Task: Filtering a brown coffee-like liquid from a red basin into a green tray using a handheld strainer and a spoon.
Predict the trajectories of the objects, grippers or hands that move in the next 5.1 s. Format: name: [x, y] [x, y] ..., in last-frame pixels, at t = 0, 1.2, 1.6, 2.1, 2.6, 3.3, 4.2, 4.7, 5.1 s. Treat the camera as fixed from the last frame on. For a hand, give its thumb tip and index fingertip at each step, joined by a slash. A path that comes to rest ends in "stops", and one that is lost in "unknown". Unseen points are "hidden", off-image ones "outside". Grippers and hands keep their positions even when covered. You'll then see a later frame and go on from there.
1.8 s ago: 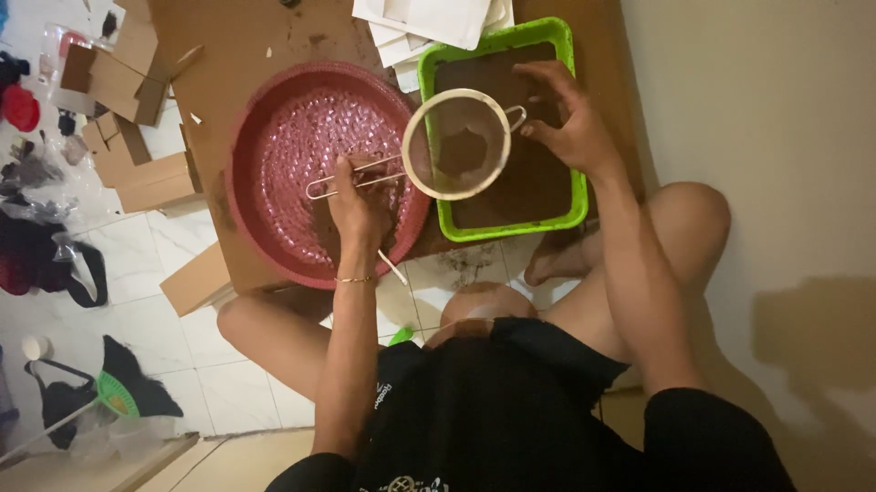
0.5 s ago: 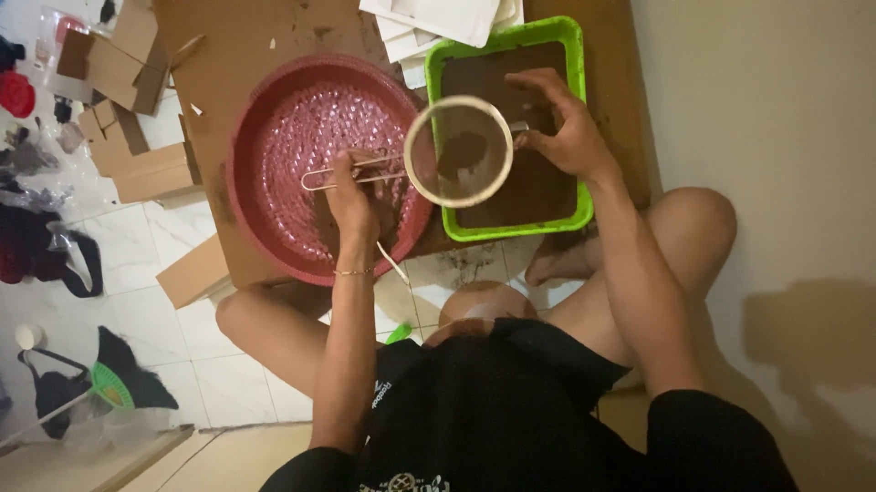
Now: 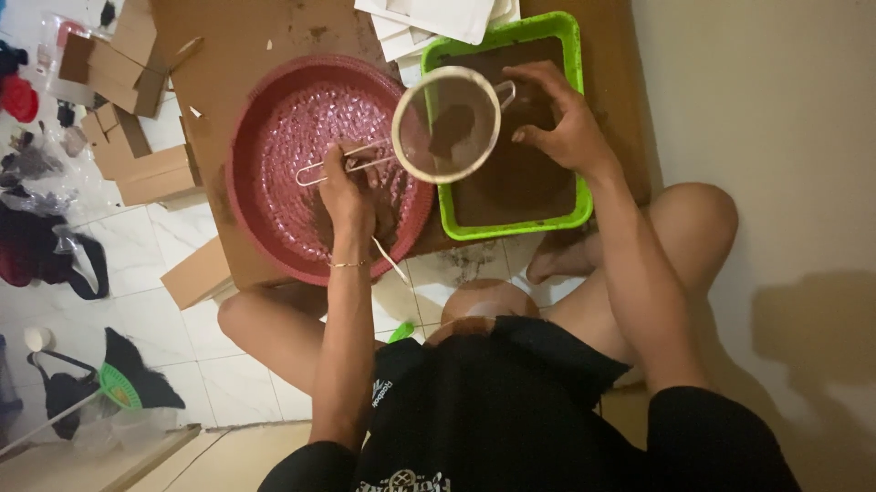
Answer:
metal mesh strainer: [434, 130] [435, 125] [440, 126] [447, 129] [447, 122] [447, 110] [456, 78] [461, 81] [461, 71]
left hand: [332, 146]/[359, 147] [329, 137]/[365, 144] [337, 136]/[367, 144] [344, 125]/[374, 138] [345, 117]/[365, 125] [341, 91]/[365, 107] [346, 66]/[373, 82] [355, 60]/[372, 74] [350, 57]/[373, 72]
right hand: [506, 141]/[506, 76] [508, 151]/[501, 76] [508, 153]/[501, 78] [505, 143]/[508, 70] [517, 133]/[517, 58] [515, 109]/[534, 41] [531, 100]/[542, 35] [534, 95]/[552, 31] [542, 93]/[556, 30]

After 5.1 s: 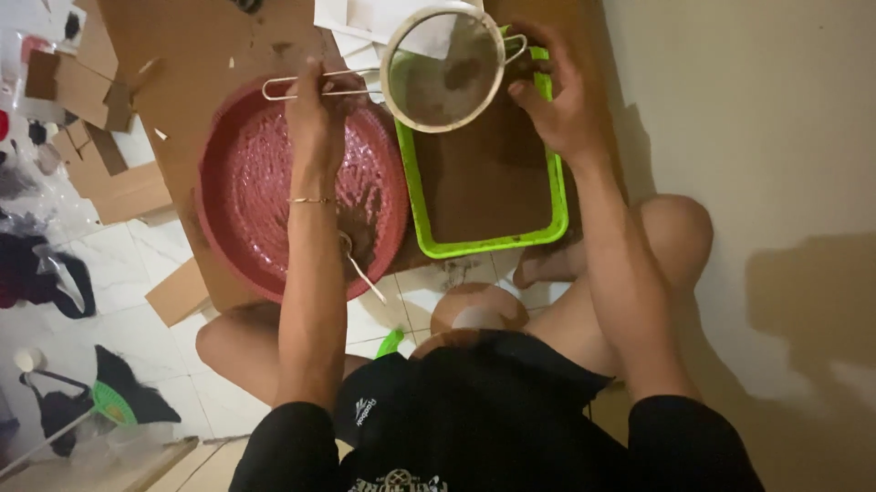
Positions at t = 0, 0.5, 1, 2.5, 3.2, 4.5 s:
metal mesh strainer: [428, 70] [437, 84] [442, 80] [456, 86] [270, 212] [237, 212]
metal spoon: [359, 268] [359, 268] [359, 268] [359, 268] [338, 281] [336, 265]
left hand: [314, 61]/[339, 75] [328, 57]/[348, 76] [330, 54]/[357, 69] [340, 74]/[377, 89] [188, 252]/[214, 246] [164, 250]/[208, 240]
right hand: [508, 89]/[517, 24] [508, 86]/[525, 24] [516, 90]/[529, 18] [534, 87]/[541, 30] [404, 287]/[430, 275] [418, 251]/[423, 258]

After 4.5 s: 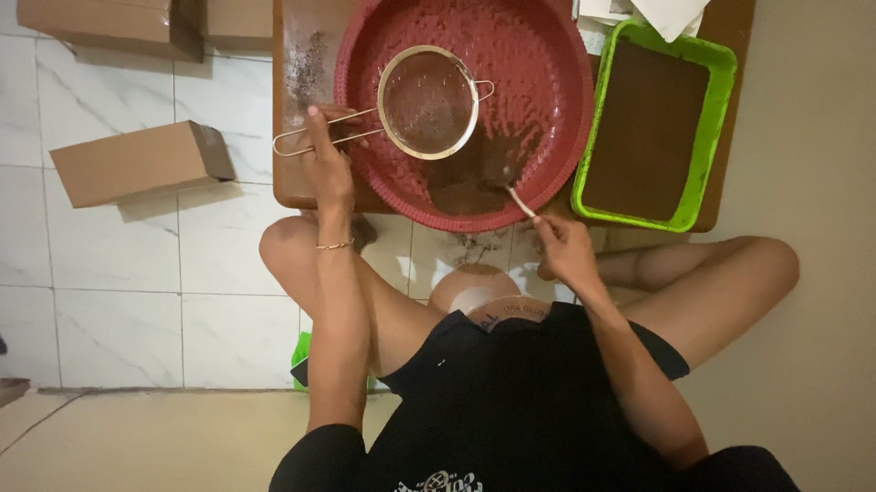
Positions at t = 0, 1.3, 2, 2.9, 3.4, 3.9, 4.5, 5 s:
metal mesh strainer: [415, 105] [377, 89] [368, 86] [389, 97] [414, 111] [423, 118] stops
metal spoon: [523, 205] [501, 117] [480, 102] [513, 164] [530, 128] [561, 110] [564, 168] [536, 203]
left hand: [306, 109]/[352, 121] [262, 115]/[303, 122] [250, 118]/[294, 121] [272, 114]/[316, 120] [306, 101]/[346, 117] [312, 112]/[354, 128] [313, 112]/[352, 121] [316, 109]/[357, 120]
right hand: [535, 221]/[527, 231] [518, 147]/[512, 128] [505, 129]/[496, 113] [542, 178]/[531, 168] [561, 168]/[550, 153] [583, 157]/[576, 142] [572, 194]/[567, 189] [548, 234]/[543, 226]

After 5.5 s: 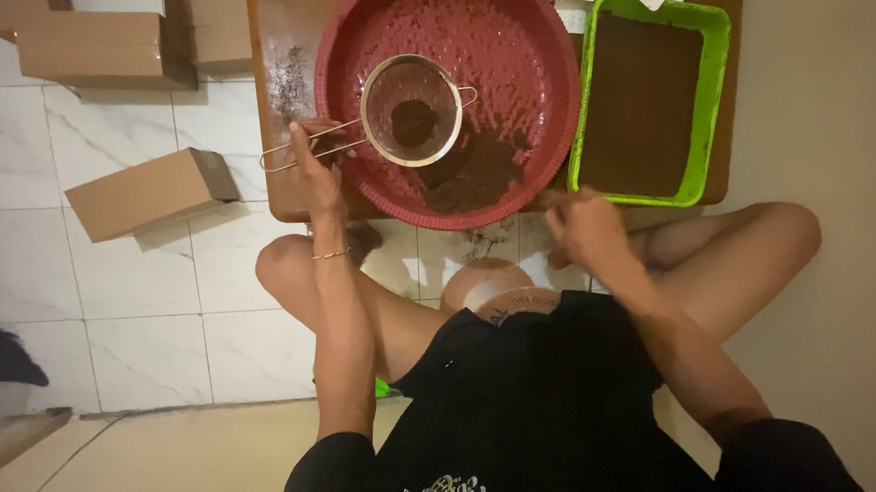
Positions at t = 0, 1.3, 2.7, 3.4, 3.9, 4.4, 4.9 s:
metal mesh strainer: [398, 115] [400, 114] [392, 104] [363, 83] [350, 74] [354, 73] [361, 75]
metal spoon: [542, 195] [525, 187] [471, 190] [478, 164] [448, 153] [470, 68] [485, 81]
left hand: [287, 123]/[333, 130] [287, 121]/[330, 127] [279, 119]/[326, 126] [250, 129]/[295, 127] [239, 137]/[287, 130] [245, 140]/[287, 123] [251, 131]/[294, 125]
right hand: [540, 213]/[557, 211] [569, 216]/[550, 197] [497, 216]/[487, 197] [528, 186]/[500, 167] [489, 165]/[466, 153] [507, 100]/[488, 76] [532, 105]/[517, 89]

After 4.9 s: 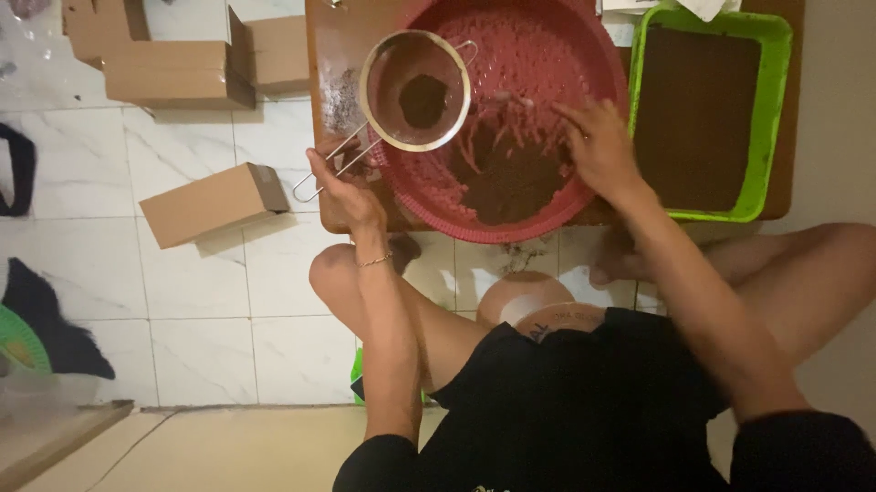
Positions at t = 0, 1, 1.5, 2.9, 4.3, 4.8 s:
metal mesh strainer: [405, 100] [404, 116] [431, 117] [614, 88] [749, 113] [765, 104]
metal spoon: [523, 102] [523, 159] [577, 182] [642, 216] stops
left hand: [305, 152]/[343, 146] [304, 158]/[346, 155] [326, 148]/[360, 151] [509, 105]/[528, 102] [654, 60]/[665, 87] [675, 48]/[693, 77]
right hand: [569, 125]/[553, 110] [583, 167]/[553, 158] [574, 217]/[602, 176] [774, 135]/[803, 79] [855, 119]/outside outside

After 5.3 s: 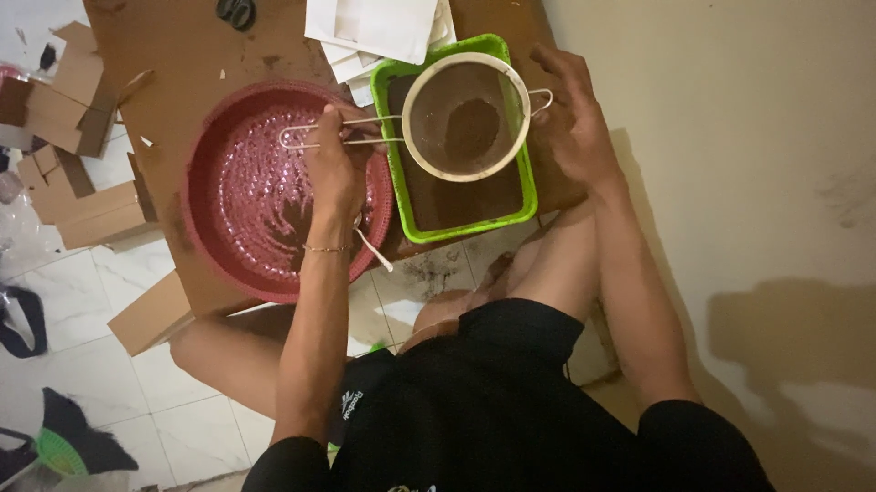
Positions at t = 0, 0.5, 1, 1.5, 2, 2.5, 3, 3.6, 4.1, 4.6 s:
metal mesh strainer: [452, 119] [461, 110] [471, 111] [467, 101] [469, 100] [461, 74] [468, 75] [458, 67] [454, 74] [453, 79]
left hand: [338, 108]/[364, 120] [350, 99]/[376, 117] [357, 96]/[382, 113] [352, 84]/[380, 99] [349, 75]/[378, 92] [338, 57]/[366, 77] [339, 41]/[373, 75] [328, 36]/[358, 64] [320, 37]/[360, 70] [322, 47]/[363, 79]
right hand: [530, 110]/[537, 51] [545, 104]/[549, 49] [554, 101]/[555, 50] [563, 101]/[555, 45] [558, 99]/[555, 39] [557, 94]/[551, 23] [531, 70]/[546, 4] [521, 101]/outside [516, 81]/outside [531, 93]/outside

